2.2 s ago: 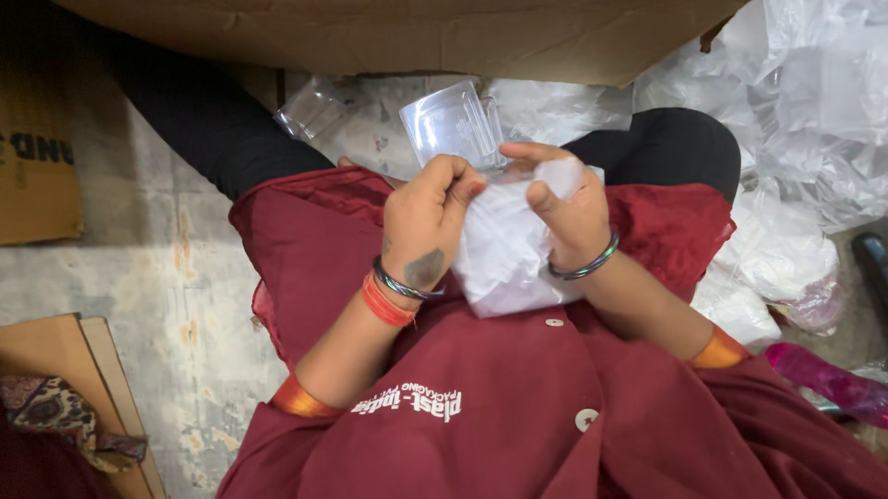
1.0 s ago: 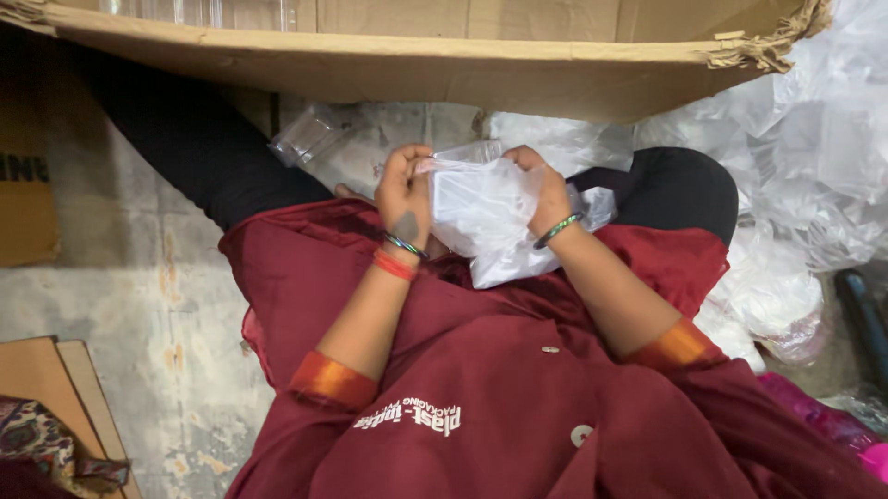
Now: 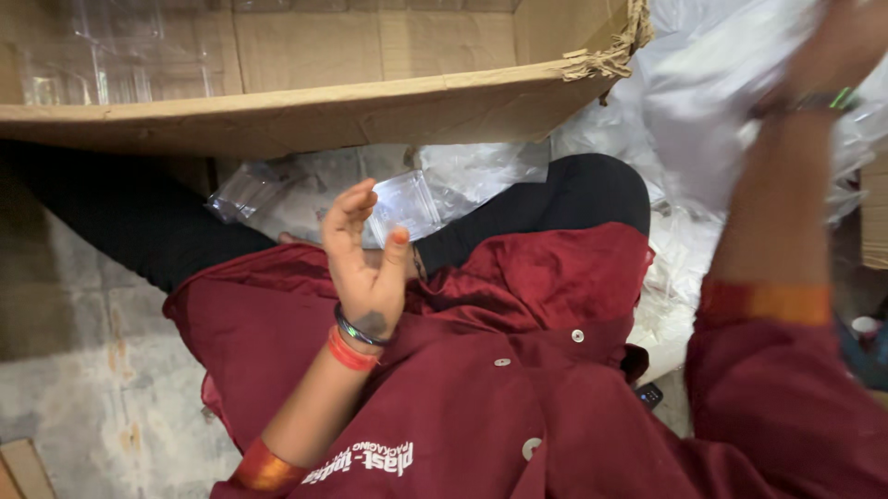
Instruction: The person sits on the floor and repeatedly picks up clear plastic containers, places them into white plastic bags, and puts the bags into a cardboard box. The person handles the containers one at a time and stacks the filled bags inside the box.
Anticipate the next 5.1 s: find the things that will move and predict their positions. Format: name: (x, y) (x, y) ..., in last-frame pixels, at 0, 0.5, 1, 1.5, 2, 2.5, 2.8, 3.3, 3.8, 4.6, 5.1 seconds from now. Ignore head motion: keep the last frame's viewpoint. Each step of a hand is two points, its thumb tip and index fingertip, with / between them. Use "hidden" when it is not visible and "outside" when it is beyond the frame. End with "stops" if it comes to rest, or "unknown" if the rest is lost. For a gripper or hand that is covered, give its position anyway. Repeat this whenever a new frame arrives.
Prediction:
bunch of white plastic bags: (701, 122) (486, 292) (490, 301) (463, 252) (474, 270) (483, 290) (535, 332) (708, 132) (505, 247) (436, 271) (461, 289)
clear plastic container: (404, 208) (404, 208) (404, 208) (404, 208) (403, 219) (404, 253) (437, 294) hidden hidden hidden hidden
thin white plastic bag: hidden hidden (422, 242) (410, 210) (427, 232) (410, 248) (439, 278) outside hidden hidden hidden
left hand: (406, 226)/(366, 188) (449, 241)/(442, 232) (363, 204)/(374, 214) (367, 200)/(356, 179) (371, 218)/(363, 187) (360, 196)/(359, 191) (400, 205)/(405, 212) (372, 212)/(330, 175) (438, 239)/(403, 177) (397, 205)/(391, 201) (330, 207)/(336, 207)
right hand: (785, 0)/outside (486, 215)/(466, 209) (473, 217)/(460, 229) (438, 170)/(430, 153) (448, 216)/(441, 186) (458, 223)/(451, 220) (487, 280)/(462, 271) outside (576, 166)/(548, 163) (416, 198)/(417, 196) (430, 214)/(430, 214)

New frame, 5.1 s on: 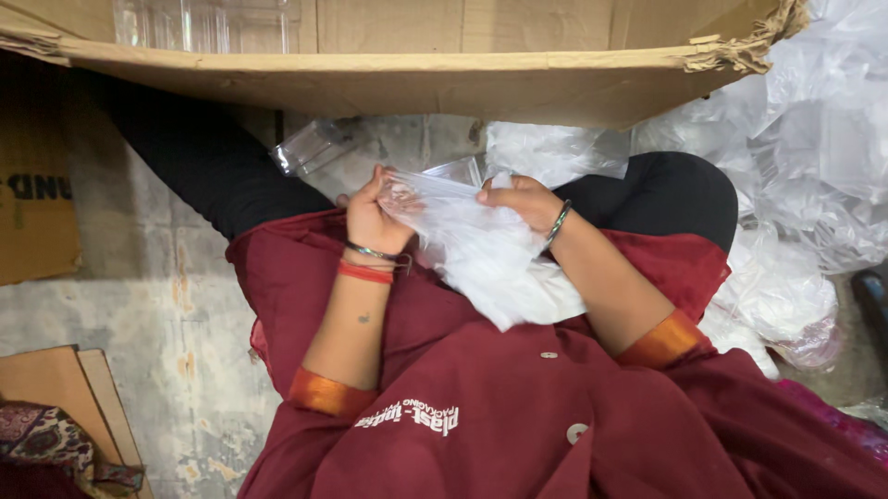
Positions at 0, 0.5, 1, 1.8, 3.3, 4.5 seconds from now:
bunch of white plastic bags: (506, 273) (496, 246) (512, 253) hidden (505, 266) (503, 257)
clear plastic container: (452, 180) (452, 180) (461, 207) hidden hidden hidden
clear plastic container: hidden hidden hidden (451, 184) (451, 184) (449, 214)
thin white plastic bag: (444, 215) (454, 198) (461, 203) hidden hidden hidden
left hand: (389, 173)/(394, 174) (412, 175)/(408, 150) (411, 157)/(415, 152) (473, 200)/(444, 156) (402, 183)/(408, 183) (402, 140)/(407, 128)
right hand: (486, 193)/(485, 192) (493, 166)/(483, 149) (495, 176)/(495, 167) unknown

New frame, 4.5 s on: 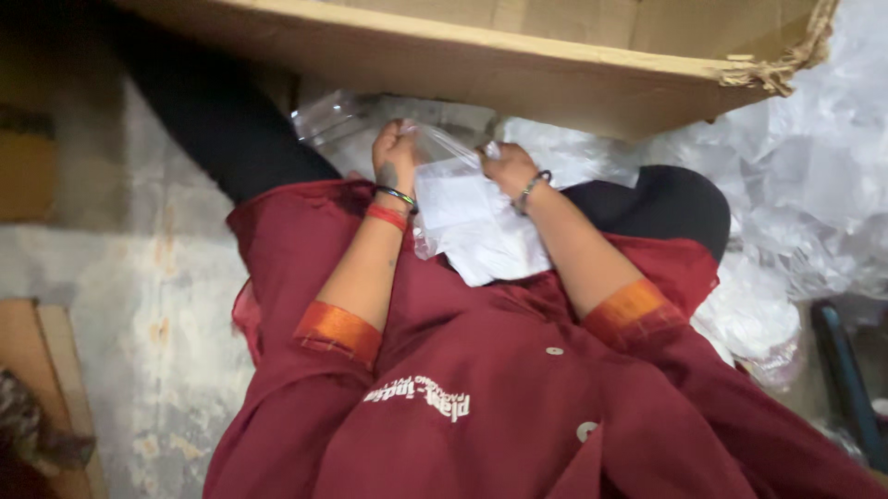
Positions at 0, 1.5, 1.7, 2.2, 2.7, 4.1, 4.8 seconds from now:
bunch of white plastic bags: (497, 252) hidden (544, 325) (564, 364) (605, 331) (644, 463) (584, 300)
clear plastic container with lid: (326, 119) (404, 157) (497, 219) (534, 269) (652, 270) (624, 377) (518, 229)
left hand: (412, 124)/(418, 113) (422, 174)/(387, 144) (504, 247)/(464, 188) (525, 308)/(496, 231) (322, 297)/(233, 199) (596, 435)/(587, 298) (488, 188)/(490, 166)

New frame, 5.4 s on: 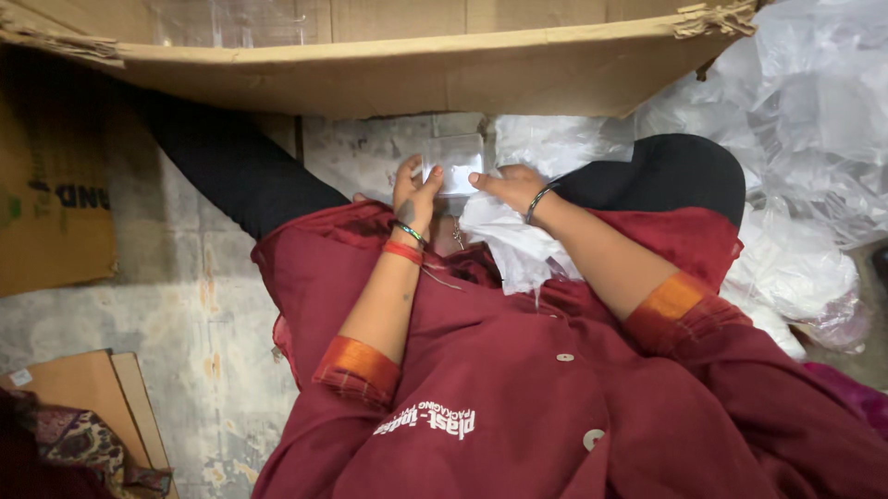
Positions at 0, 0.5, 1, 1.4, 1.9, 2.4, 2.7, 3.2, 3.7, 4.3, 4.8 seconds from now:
bunch of white plastic bags: (513, 243) (501, 247) (475, 253) (487, 327) (563, 326) (754, 476) (751, 442) (585, 309) (491, 224) (511, 240) (516, 238)
clear plastic container with lid: (452, 166) (461, 178) (445, 179) (406, 154) (572, 264) (808, 455) hidden hidden hidden hidden hidden
left hand: (442, 163)/(425, 148) (446, 190)/(428, 154) (442, 198)/(435, 149) (440, 188)/(390, 135) (557, 332)/(609, 309) (489, 282)/(447, 226) (472, 270)/(415, 226) (563, 326)/(530, 205) (479, 185)/(464, 163) (230, 10)/(197, 15) (267, 29)/(226, 44)
right hand: (471, 178)/(496, 194) (487, 184)/(490, 167) (477, 184)/(460, 169) (494, 308)/(517, 300) (579, 307)/(572, 295) (794, 465)/(790, 486) (823, 412)/(821, 433) (554, 251)/(568, 233) (455, 127)/(448, 136) (436, 205)/(439, 197) (457, 201)/(462, 181)

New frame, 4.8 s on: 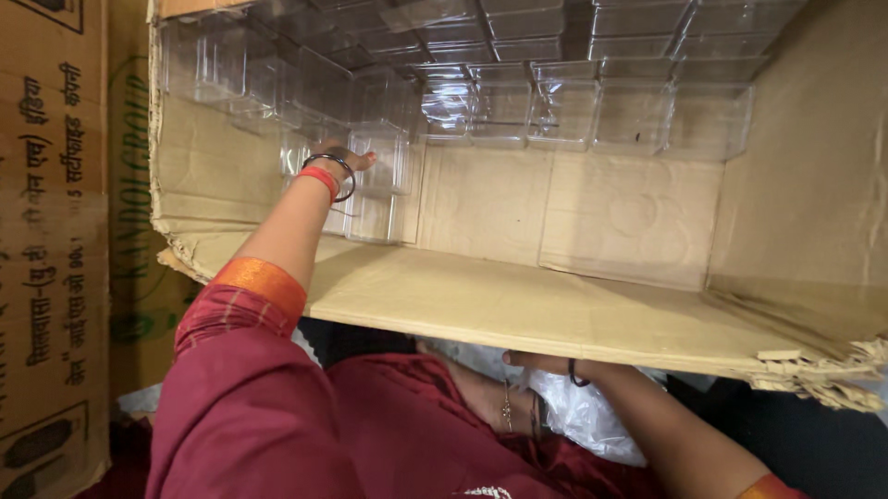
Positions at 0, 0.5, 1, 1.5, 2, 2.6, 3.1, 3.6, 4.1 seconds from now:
bunch of white plastic bags: (586, 413) (587, 412) (592, 405) (639, 380) (626, 424) (598, 443) (594, 449) (599, 431) (642, 449)
short stack of clear containers: (377, 157) (389, 157) (451, 187) (493, 358) stops
stack of clear containers: hidden hidden hidden hidden hidden (424, 128) (457, 121) (377, 217) (501, 313)
left hand: (380, 157)/(348, 164) (399, 155)/(377, 163) (472, 206)/(449, 118) (492, 354)/(478, 301) (364, 252)/(368, 251) (430, 136)/(411, 128) (453, 100)/(452, 106) (363, 246)/(375, 158) (492, 310)/(463, 276)
right hand: (524, 357)/(536, 326) (516, 353)/(529, 321) (538, 336)/(544, 306) (564, 343)/(566, 322) (559, 397)/(554, 401) (525, 412)/(513, 409) (522, 406)/(510, 398) (526, 405)/(516, 405) (617, 382)/(622, 370)

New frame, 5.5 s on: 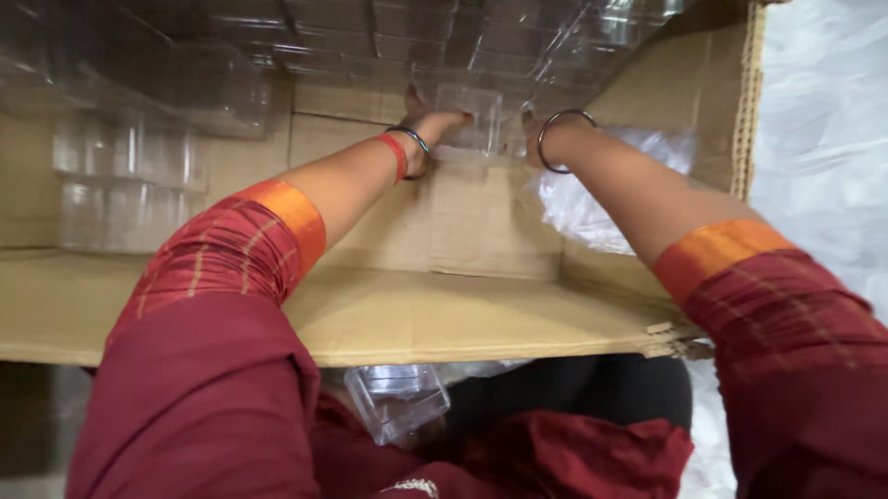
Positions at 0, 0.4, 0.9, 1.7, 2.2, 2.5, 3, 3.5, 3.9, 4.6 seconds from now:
bunch of white plastic bags: (597, 201) (602, 199) (583, 218) (564, 497) outside outside outside outside outside outside
stack of clear containers: (472, 122) (482, 104) (497, 128) (423, 421) (405, 449) stops
left hand: (467, 109)/(444, 101) (476, 94)/(489, 106) (494, 102)/(506, 108) (408, 424)/(393, 332) outside/(276, 440) outside/(491, 494) outside outside outside outside/(312, 492)
right hand: (542, 154)/(528, 108) (544, 163)/(548, 147) (511, 171)/(518, 176) (473, 404)/(452, 367) (552, 405)/(562, 359) outside/(545, 482) outside/(509, 488) outside/(500, 497) outside/(497, 490) (518, 408)/(540, 382)

